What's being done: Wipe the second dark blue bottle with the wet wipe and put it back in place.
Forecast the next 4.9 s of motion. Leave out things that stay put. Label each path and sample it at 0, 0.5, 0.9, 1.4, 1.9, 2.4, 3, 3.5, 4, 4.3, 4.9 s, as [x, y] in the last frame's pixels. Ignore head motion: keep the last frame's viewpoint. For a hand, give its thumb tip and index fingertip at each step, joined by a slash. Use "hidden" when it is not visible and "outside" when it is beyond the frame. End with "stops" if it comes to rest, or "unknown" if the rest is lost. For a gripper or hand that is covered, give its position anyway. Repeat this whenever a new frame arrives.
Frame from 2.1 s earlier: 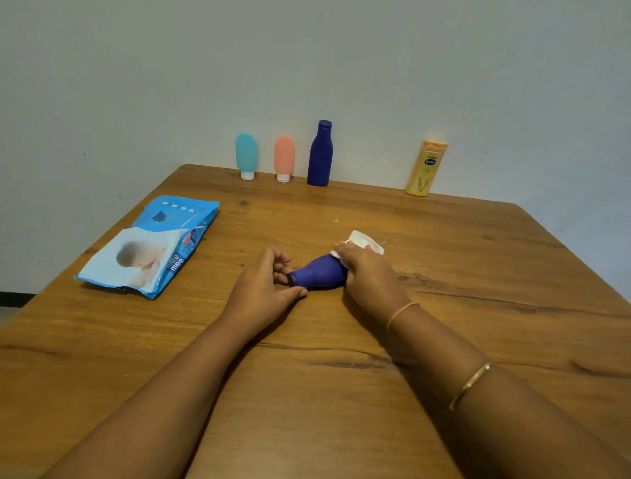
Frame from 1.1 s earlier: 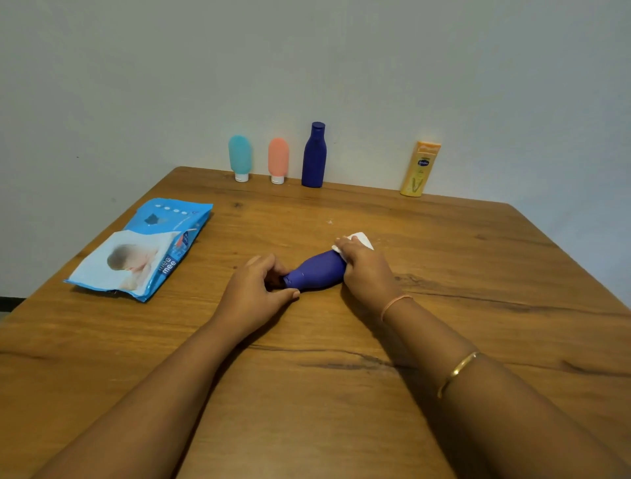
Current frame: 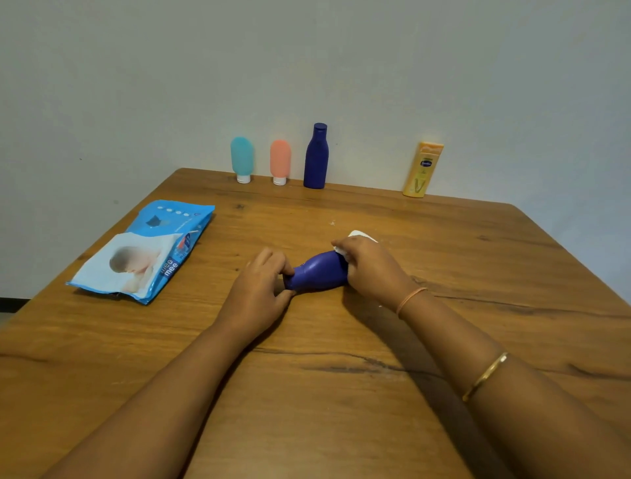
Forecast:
white wet wipe: [356, 239] [363, 247] [312, 251] [314, 247] [318, 258] [325, 254] [344, 252] [346, 256] [352, 250] [320, 256] [342, 253]
left hand: [291, 291]/[293, 274] [299, 286]/[290, 261] [290, 280]/[290, 268] [293, 279]/[293, 265] [300, 290]/[299, 265] [301, 296]/[296, 274] [289, 293]/[295, 277] [287, 284]/[292, 275] [292, 287]/[292, 265] [302, 284]/[297, 245] [287, 248]/[264, 218]
right hand: [345, 264]/[330, 249] [346, 268]/[330, 253] [297, 288]/[278, 249] [292, 286]/[274, 251] [305, 285]/[285, 257] [308, 279]/[293, 263] [301, 270]/[287, 264] [299, 271]/[285, 264] [355, 246]/[344, 253] [323, 260]/[310, 246] [348, 233]/[340, 236]

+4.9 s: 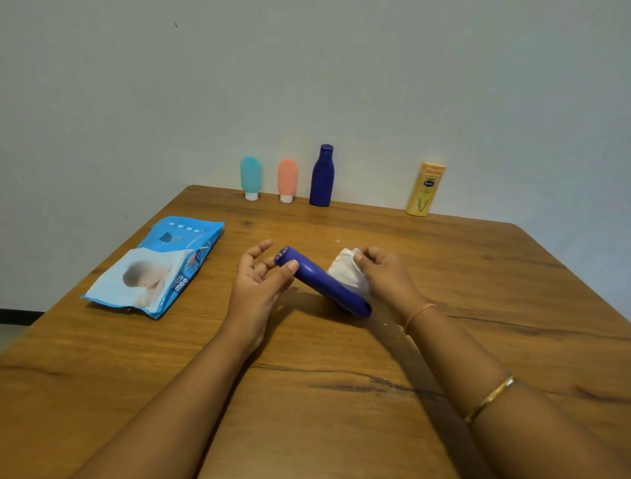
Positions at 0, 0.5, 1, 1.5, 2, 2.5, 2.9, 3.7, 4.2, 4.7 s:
dark blue bottle: [325, 283] [338, 286] [352, 281] [351, 282] [358, 280] [359, 280] [339, 269] [327, 257] [335, 269] [339, 280]
white wet wipe: [348, 271] [355, 225] [360, 228] [347, 231] [378, 229] [367, 241] [365, 245] [379, 238] [367, 241] [348, 231]
left hand: [295, 265]/[273, 235] [341, 259]/[329, 220] [372, 285]/[357, 243] [368, 283]/[356, 246] [376, 284]/[362, 247] [379, 284]/[368, 243] [357, 282]/[351, 238] [348, 273]/[343, 231] [360, 259]/[338, 237] [367, 276]/[361, 243]
right hand: [354, 251]/[346, 254] [360, 225]/[362, 202] [356, 237]/[347, 205] [355, 242]/[334, 205] [377, 225]/[368, 219] [367, 211]/[366, 205] [368, 256]/[345, 229] [357, 227]/[356, 239] [356, 235]/[346, 261] [342, 224]/[337, 236]

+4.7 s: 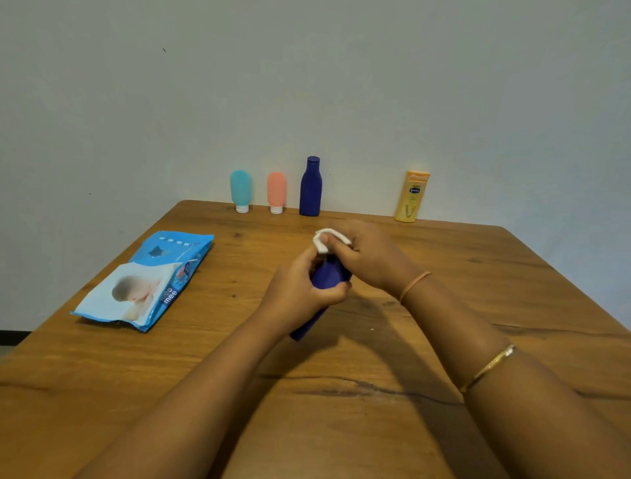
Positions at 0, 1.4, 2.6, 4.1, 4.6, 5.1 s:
dark blue bottle: [321, 286] [304, 255] [299, 246] [307, 245] [307, 246] [308, 250]
left hand: [348, 281]/[341, 250] [282, 245]/[299, 254] [306, 258]/[302, 234] [314, 255]/[312, 236] [312, 257]/[312, 234] [313, 258]/[317, 240]
right hand: [323, 233]/[319, 244] [301, 267]/[318, 233] [336, 254]/[332, 233] [330, 231]/[332, 230] [326, 231]/[335, 235] [325, 237]/[332, 238]

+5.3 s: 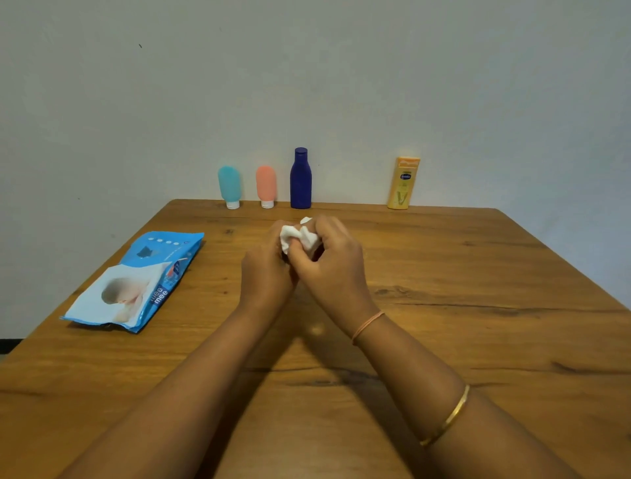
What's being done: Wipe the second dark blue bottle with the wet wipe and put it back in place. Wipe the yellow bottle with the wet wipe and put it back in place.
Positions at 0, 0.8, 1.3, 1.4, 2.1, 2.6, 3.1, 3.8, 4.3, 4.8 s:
dark blue bottle: [294, 251] [294, 245] [311, 229] [315, 229] [346, 192] [339, 181] stops
white wet wipe: [299, 237] [333, 254] [349, 250] [352, 250] [367, 211] [354, 197] [351, 197] [375, 206] [396, 203] [416, 200]
left hand: [305, 243]/[303, 234] [299, 262]/[305, 242] [313, 244]/[298, 231] [320, 246]/[303, 230] [346, 209]/[338, 192] [335, 194]/[327, 182] [331, 193]/[327, 184] [348, 202]/[340, 191] [391, 195]/[384, 184] [393, 198]/[389, 192]
right hand: [285, 237]/[295, 238] [309, 248]/[317, 246] [322, 262]/[336, 243] [325, 262]/[339, 246] [345, 210]/[355, 207] [338, 196]/[345, 192] [337, 195]/[344, 192] [365, 203]/[373, 197] [419, 195]/[423, 189] [405, 193]/[406, 196]

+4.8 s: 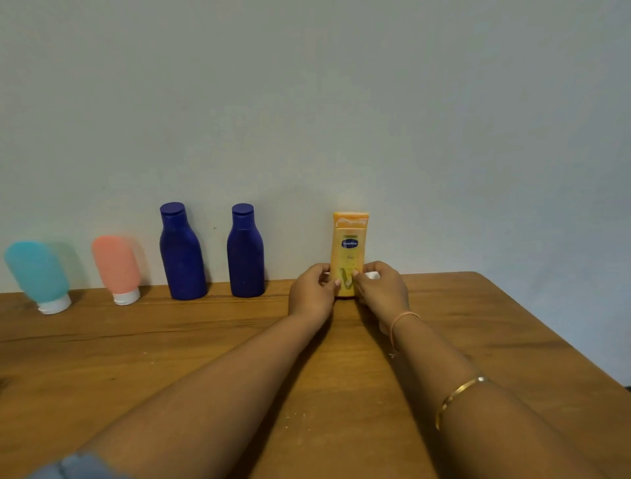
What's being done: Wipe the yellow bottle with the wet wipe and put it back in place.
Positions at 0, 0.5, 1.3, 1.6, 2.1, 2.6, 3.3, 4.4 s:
white wet wipe: [372, 276] [316, 399] outside outside outside outside outside outside
yellow lotion bottle: [348, 255] [252, 364] outside outside outside outside outside outside
left hand: [337, 274]/[331, 262] [211, 392]/[246, 388] outside outside outside outside outside outside
right hand: [354, 266]/[356, 269] [276, 388]/[283, 390] outside outside outside outside outside outside

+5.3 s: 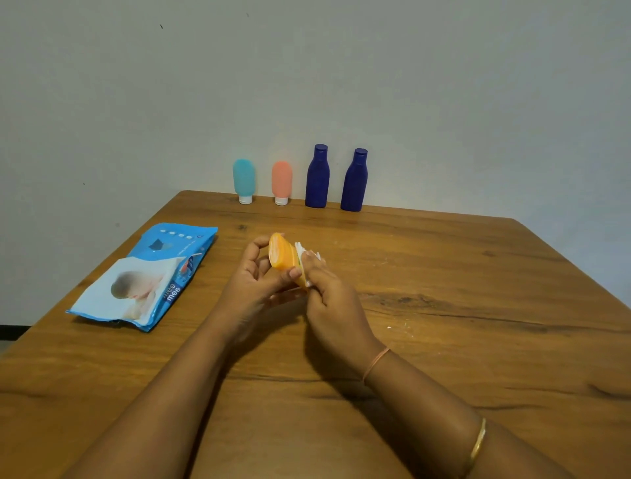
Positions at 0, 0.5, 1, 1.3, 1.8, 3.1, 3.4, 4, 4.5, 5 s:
white wet wipe: [306, 260] [296, 257] [284, 250] [322, 270] [326, 267] [286, 273] [344, 263] [334, 277] [333, 271] [283, 290]
yellow lotion bottle: [294, 266] [287, 263] [283, 263] [300, 269] [301, 271] [318, 272] [313, 278] [309, 280] [307, 285] [305, 277]
left hand: [299, 271]/[289, 236] [289, 267]/[283, 235] [287, 271]/[283, 237] [296, 268]/[283, 237] [294, 281]/[282, 242] [287, 293]/[284, 274] [292, 296]/[286, 277] [284, 288]/[288, 258] [295, 321]/[287, 279] [297, 306]/[278, 273]
right hand: [307, 283]/[301, 246] [301, 286]/[293, 246] [296, 284]/[284, 241] [324, 286]/[316, 258] [328, 287]/[322, 255] [290, 296]/[272, 257] [335, 283]/[326, 244] [340, 294]/[327, 261] [332, 294]/[326, 260] [294, 313]/[278, 278]

